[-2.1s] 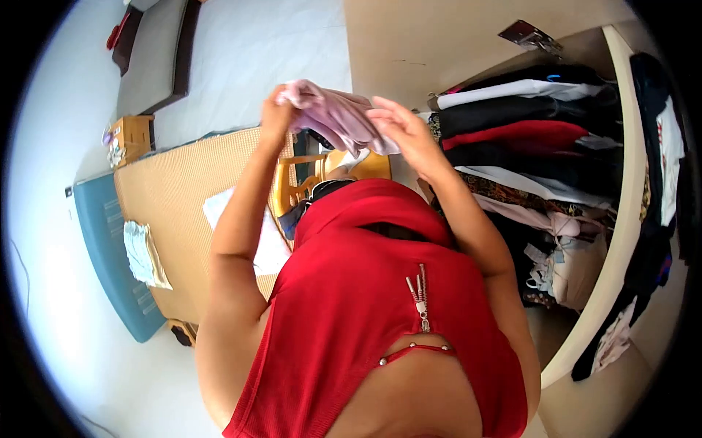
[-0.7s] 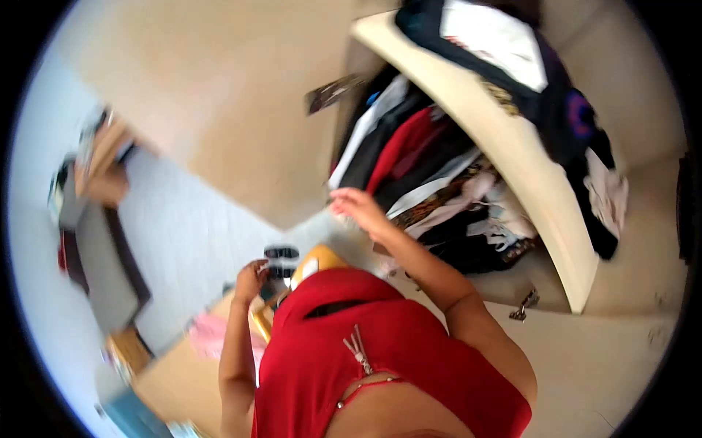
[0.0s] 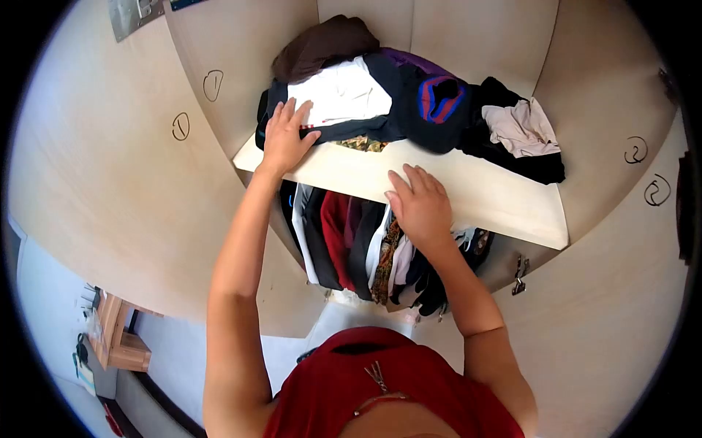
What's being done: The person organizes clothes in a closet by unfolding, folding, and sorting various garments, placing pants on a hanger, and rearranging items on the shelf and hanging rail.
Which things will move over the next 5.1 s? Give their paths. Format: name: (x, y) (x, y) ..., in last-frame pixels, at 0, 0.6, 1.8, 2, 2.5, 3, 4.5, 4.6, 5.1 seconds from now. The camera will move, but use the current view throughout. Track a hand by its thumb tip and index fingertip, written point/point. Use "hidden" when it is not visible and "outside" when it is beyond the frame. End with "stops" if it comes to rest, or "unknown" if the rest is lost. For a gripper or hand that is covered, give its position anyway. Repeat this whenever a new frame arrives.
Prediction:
brown knit garment: (325, 46) (342, 39) (356, 195) (363, 210) (309, 265) (320, 247) (318, 282) (320, 283) (319, 294)
left hand: (312, 129)/(308, 105) (318, 69)/(300, 34) (364, 289)/(369, 273) (310, 242)/(313, 223) (212, 205)/(221, 191) (237, 219)/(241, 211) (263, 262)/(257, 261) (271, 275)/(268, 268) (269, 290)/(266, 290)
right hand: (391, 195)/(398, 172) (382, 194)/(397, 169) (400, 188)/(393, 171) (392, 216)/(407, 195) (384, 265)/(385, 252) (392, 219)/(382, 215) (367, 247)/(360, 232) (367, 260)/(355, 239) (370, 279)/(361, 270)

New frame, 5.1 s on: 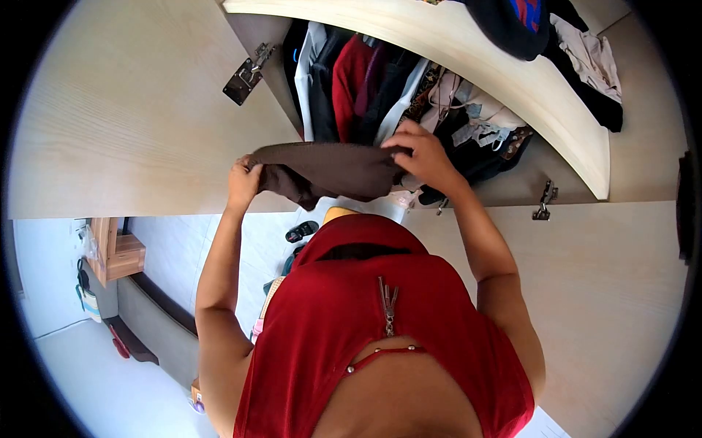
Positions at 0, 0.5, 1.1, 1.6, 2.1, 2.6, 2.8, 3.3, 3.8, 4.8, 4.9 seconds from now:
brown knit garment: (327, 171) (326, 168) (369, 186) (366, 186) (404, 210) (505, 189) hidden hidden hidden hidden hidden
dark cap with red and blue logo: (516, 22) (516, 22) (516, 22) (516, 22) (516, 22) (516, 22) (516, 22) (516, 22) outside (607, 27) (609, 24)
left hand: (262, 164)/(258, 165) (356, 189)/(347, 163) (325, 149)/(338, 146) (296, 146)/(338, 141) (335, 147)/(380, 141) (392, 72)/(403, 53) (405, 14)/(406, 9) (438, 9)/outside stops
right hand: (395, 159)/(385, 145) (367, 156)/(342, 163) (380, 179)/(354, 160) (390, 178)/(377, 137) (399, 222)/(392, 141) (466, 197)/(464, 156) (610, 120)/(600, 86) (587, 18)/(602, 14) outside (597, 49)/(606, 49) (607, 47)/(617, 47)

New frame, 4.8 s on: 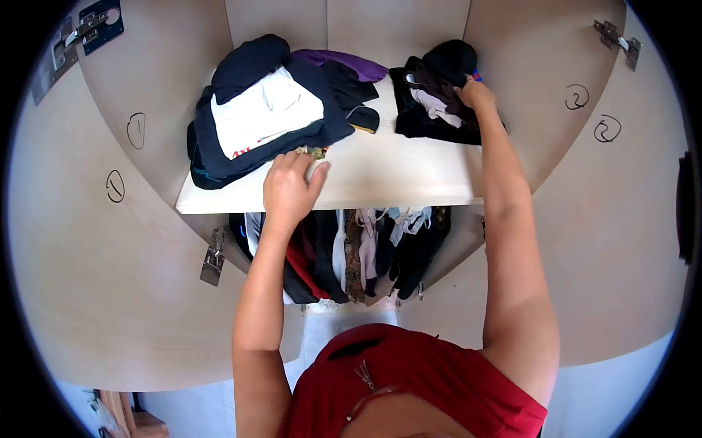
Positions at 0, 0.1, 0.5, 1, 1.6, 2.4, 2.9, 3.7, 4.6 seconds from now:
small navy folded cloth: (250, 65) (250, 65) (250, 65) (250, 65) (243, 69) outside (454, 62) (458, 64) (465, 66)
white T-shirt with red print: (267, 113) (267, 113) (267, 113) (250, 120) (259, 114) (259, 114) (259, 114) (259, 114) (272, 56)
dark navy shorts: (263, 153) (263, 153) (263, 153) (263, 153) (263, 153) (263, 153) (263, 153) (263, 153) (258, 116)
right hand: (455, 87)/(463, 78) (461, 79)/(469, 68) (316, 138)/(293, 93) (284, 133)/(280, 123) (256, 75)/(239, 61) (487, 11)/outside (444, 36)/(451, 21) (443, 60)/(452, 52) (266, 55)/(268, 69)

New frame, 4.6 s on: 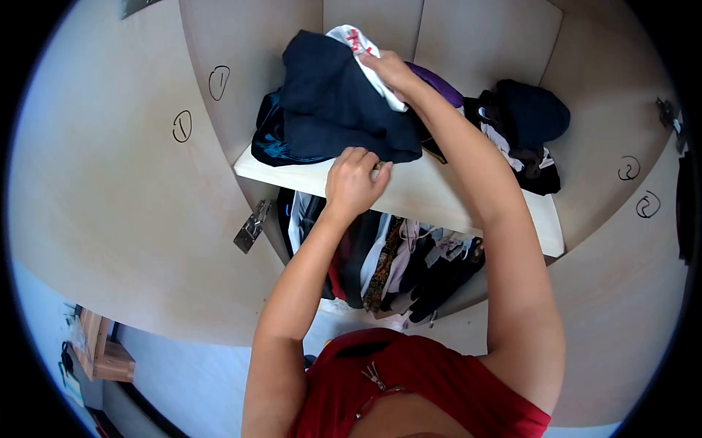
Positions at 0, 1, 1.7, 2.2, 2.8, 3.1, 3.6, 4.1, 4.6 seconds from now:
white T-shirt with red print: (362, 55) hidden (337, 80) (336, 97) (412, 88) (420, 97) (435, 121) stops
dark navy shorts: (338, 107) (347, 89) (341, 126) (315, 146) (338, 120) (345, 116) (361, 73) (201, 197) (248, 293)
left hand: (387, 164)/(376, 164) (383, 169)/(373, 171) (381, 159)/(367, 145) (373, 143)/(356, 154) (344, 124)/(339, 143) (337, 123)/(340, 140) (335, 17)/(339, 29) (123, 115)/(164, 92) (226, 295)/(245, 291)
right hand: (359, 52)/(357, 66) (375, 76)/(367, 87) (364, 106)/(360, 105) (371, 140)/(347, 108) (479, 88)/(479, 87) (434, 142)/(432, 119) (407, 159)/(409, 143) (417, 161)/(416, 143) (303, 280)/(286, 302)

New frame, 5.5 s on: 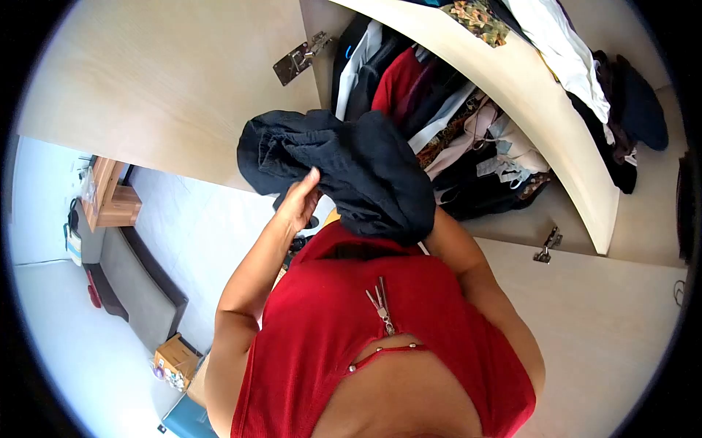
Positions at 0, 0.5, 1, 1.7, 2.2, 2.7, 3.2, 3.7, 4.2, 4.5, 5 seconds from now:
dark navy shorts: (346, 170) (334, 159) (327, 148) (361, 157) (373, 150) (342, 149) (355, 161) (347, 203) (334, 215) (335, 215) (336, 210)
left hand: (318, 172)/(329, 167) (278, 149)/(288, 143) (319, 158)/(322, 148) (331, 188)/(311, 150) (311, 164)/(307, 162) (277, 125)/(278, 109) (272, 151)/(271, 149) (325, 188)/(324, 186) (331, 201)/(330, 199) (323, 204)/(321, 203) (326, 204)/(323, 203)
right hand: (370, 153)/(352, 144) (394, 164)/(393, 159) (332, 196)/(318, 151) (379, 120)/(362, 117) (425, 96)/(416, 88) (423, 114)/(422, 105) (423, 159)/(423, 147) (499, 152)/(499, 144) (503, 104)/(497, 104) (499, 113)/(492, 107) (503, 113)/(498, 108)

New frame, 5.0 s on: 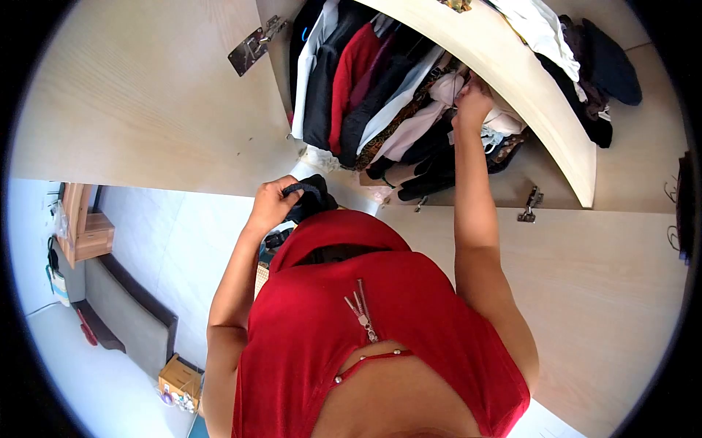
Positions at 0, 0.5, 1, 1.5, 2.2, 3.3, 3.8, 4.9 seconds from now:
dark navy shorts: (310, 197) (303, 196) (304, 199) (309, 195) (324, 195) (443, 189) (453, 155) (441, 163)
left hand: (299, 193)/(296, 192) (297, 191)/(294, 189) (292, 196)/(290, 194) (295, 191)/(292, 193) (296, 188)/(294, 190) (459, 149)/(482, 134) (488, 114)/(506, 118) (443, 124)/(472, 120)
right hand: (471, 79)/(466, 74) (456, 82)/(448, 79) (448, 78)/(463, 67) (444, 89)/(463, 71) (485, 130)/(510, 137) (453, 104)/(472, 94) (482, 140)/(483, 137) (481, 97)/(481, 98)

